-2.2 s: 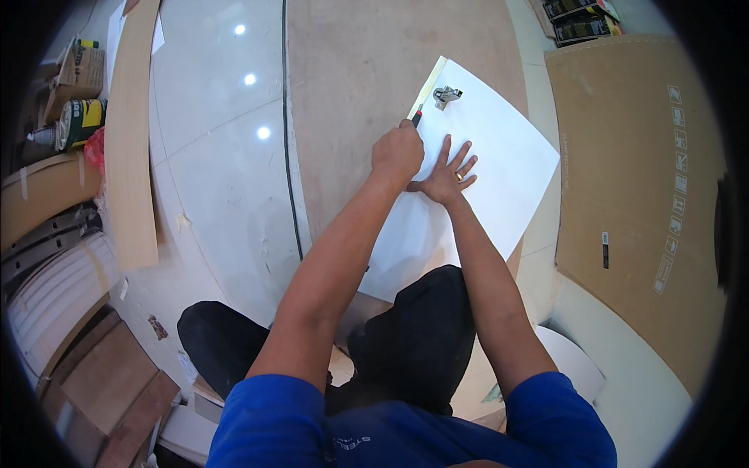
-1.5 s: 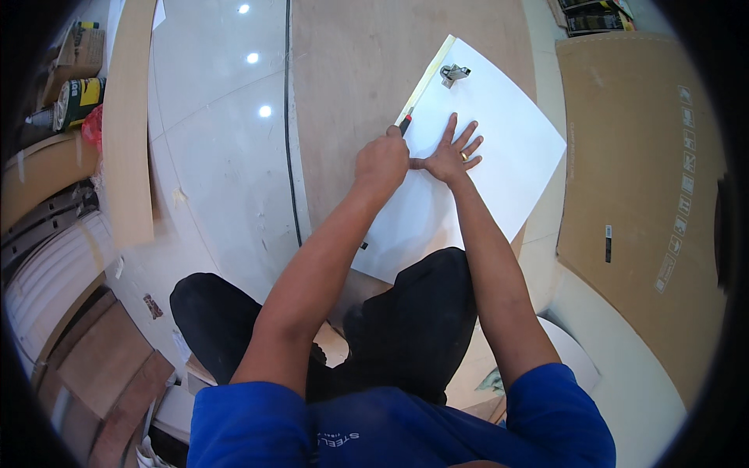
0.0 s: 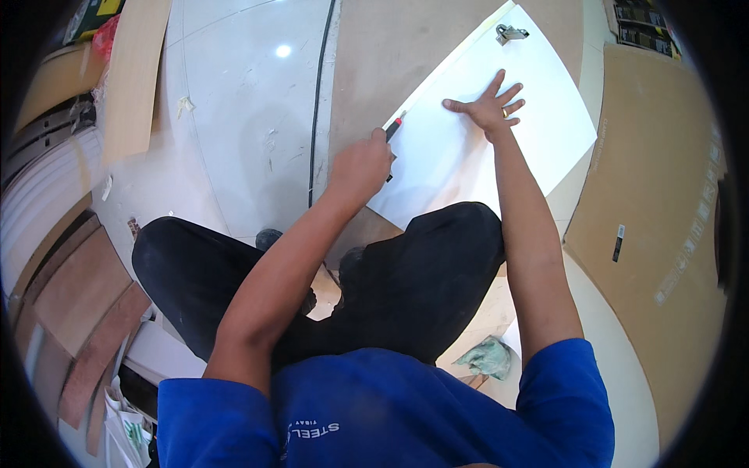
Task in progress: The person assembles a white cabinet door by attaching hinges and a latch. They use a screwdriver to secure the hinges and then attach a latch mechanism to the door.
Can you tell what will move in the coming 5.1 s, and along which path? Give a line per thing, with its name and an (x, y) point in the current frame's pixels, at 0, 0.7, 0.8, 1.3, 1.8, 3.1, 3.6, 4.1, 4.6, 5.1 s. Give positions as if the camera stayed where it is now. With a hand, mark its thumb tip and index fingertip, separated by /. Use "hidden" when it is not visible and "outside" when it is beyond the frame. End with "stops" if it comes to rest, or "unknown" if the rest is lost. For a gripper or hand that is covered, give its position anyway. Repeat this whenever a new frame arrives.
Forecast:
red and black utility knife: (392, 130) (368, 161) (364, 165) (350, 181) (328, 215) (331, 158) (350, 133) (459, 39) (462, 41) (468, 39)
left hand: (389, 151)/(378, 148) (365, 179)/(354, 177) (359, 185)/(348, 184) (344, 203)/(335, 199) (330, 225)/(319, 223) (342, 182)/(327, 169) (354, 148)/(346, 131) (452, 51)/(452, 31) (455, 51)/(456, 33) (459, 55)/(458, 36)

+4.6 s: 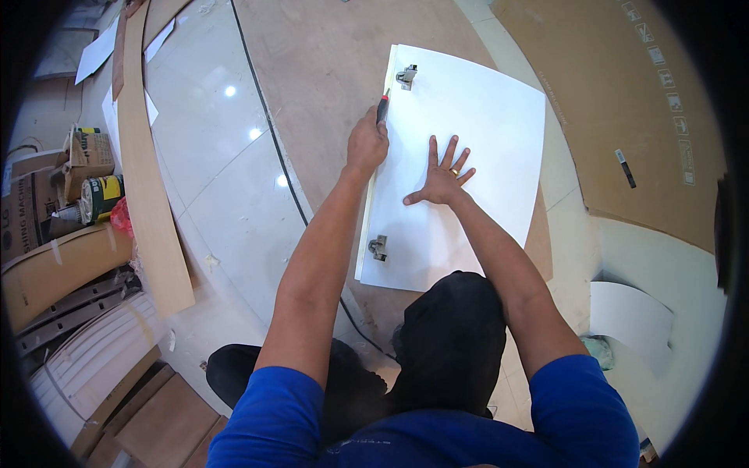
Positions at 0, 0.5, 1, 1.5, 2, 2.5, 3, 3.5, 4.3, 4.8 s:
red and black utility knife: (382, 110) (384, 105) (382, 127) (379, 143) (374, 181) (367, 219) (361, 282) (329, 288) (392, 62) (394, 63)
left hand: (382, 122)/(374, 106) (386, 124)/(377, 107) (382, 141)/(376, 128) (381, 162)/(372, 143) (375, 200)/(367, 181) (367, 245)/(358, 223) (361, 306)/(351, 284) (334, 307)/(326, 281) (393, 76)/(384, 62) (394, 77)/(389, 64)
right hand: (406, 206)/(437, 139) (407, 205)/(437, 138) (406, 204)/(436, 137) (405, 202)/(435, 136) (405, 202)/(434, 137) (407, 198)/(435, 135) (410, 189)/(436, 129) (410, 164)/(439, 130) (411, 145)/(429, 122) (411, 145)/(429, 122)

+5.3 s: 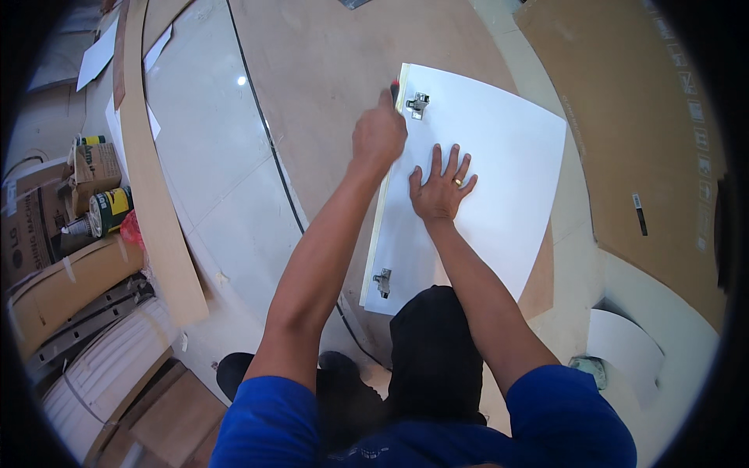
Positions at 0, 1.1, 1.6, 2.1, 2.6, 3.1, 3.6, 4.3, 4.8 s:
red and black utility knife: (393, 92) (399, 109) (392, 91) (401, 94) (402, 104) (395, 139) (395, 85) (403, 91) (336, 129)
left hand: (395, 115)/(389, 95) (396, 130)/(390, 113) (391, 105)/(383, 86) (398, 111)/(390, 92) (400, 124)/(391, 102) (393, 164)/(385, 141) (389, 116)/(380, 93) (401, 109)/(394, 92) (345, 154)/(329, 128)

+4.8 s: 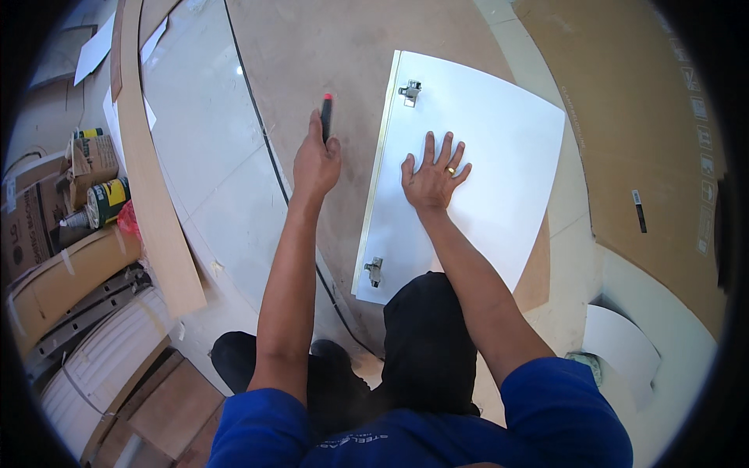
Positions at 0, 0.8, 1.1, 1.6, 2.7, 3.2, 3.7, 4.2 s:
red and black utility knife: (326, 117) (312, 148) stops
thin white laminate strip: (374, 172) (375, 204) (374, 204) (377, 195) (277, 218) (213, 242) (173, 259) (218, 215)
left hand: (336, 141)/(321, 116) (358, 292)/(353, 293) (362, 285)/(357, 283) (365, 277)/(359, 279) (271, 222)/(285, 223) (243, 209)/(256, 211) (248, 242)/(252, 238) (368, 288)/(348, 274)
right hand: (411, 160)/(432, 135) (417, 149)/(437, 123) (418, 145)/(438, 120) (419, 144)/(439, 120) (417, 146)/(437, 123) (416, 148)/(437, 125) (417, 144)/(436, 121) (516, 218)/(536, 215)

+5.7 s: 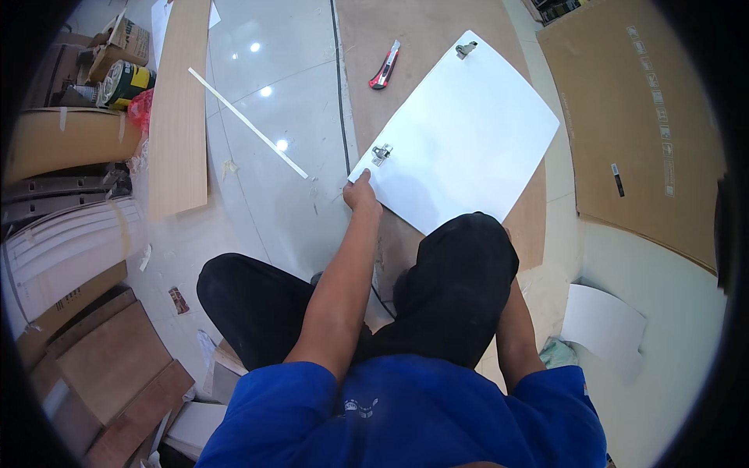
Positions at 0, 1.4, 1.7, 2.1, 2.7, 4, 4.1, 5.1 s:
white cabinet door with hinges: (456, 140) (557, 162) (389, 159) (312, 168) (192, 124) (130, 64) (167, 84) (458, 235)
right hand: (487, 223)/(492, 232) (662, 265)/(620, 247) (651, 320)/(616, 316) (522, 119)/(541, 112) outside/(433, 16) unknown

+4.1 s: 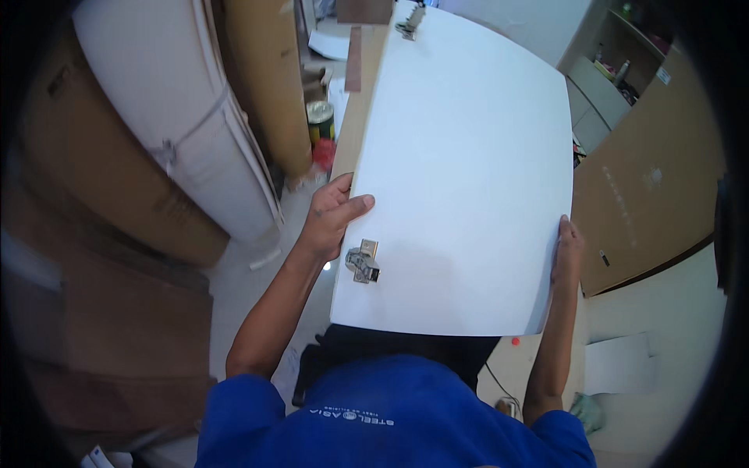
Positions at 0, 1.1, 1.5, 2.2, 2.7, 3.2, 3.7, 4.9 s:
white cabinet door with hinges: (462, 175) (491, 268) (500, 279) (468, 238) (468, 238) (470, 241) (471, 237) (462, 244)
small wooden hand plane: (252, 302) (252, 302) (283, 313) (306, 222) (324, 186) (412, 117) (444, 100) (419, 145)
left hand: (373, 196)/(381, 179) (291, 290)/(271, 288) (290, 320)/(274, 317) (274, 214)/(310, 208) (309, 189)/(325, 171) (412, 99)/(417, 109) (453, 85)/(451, 97) (430, 132)/(428, 139)
right hand: (565, 215)/(555, 218) (515, 148)/(522, 137) (484, 120)/(496, 111) (333, 223)/(299, 175) (332, 213)/(336, 178) (473, 110)/(482, 107) (469, 112)/(479, 112) (466, 118)/(474, 115)

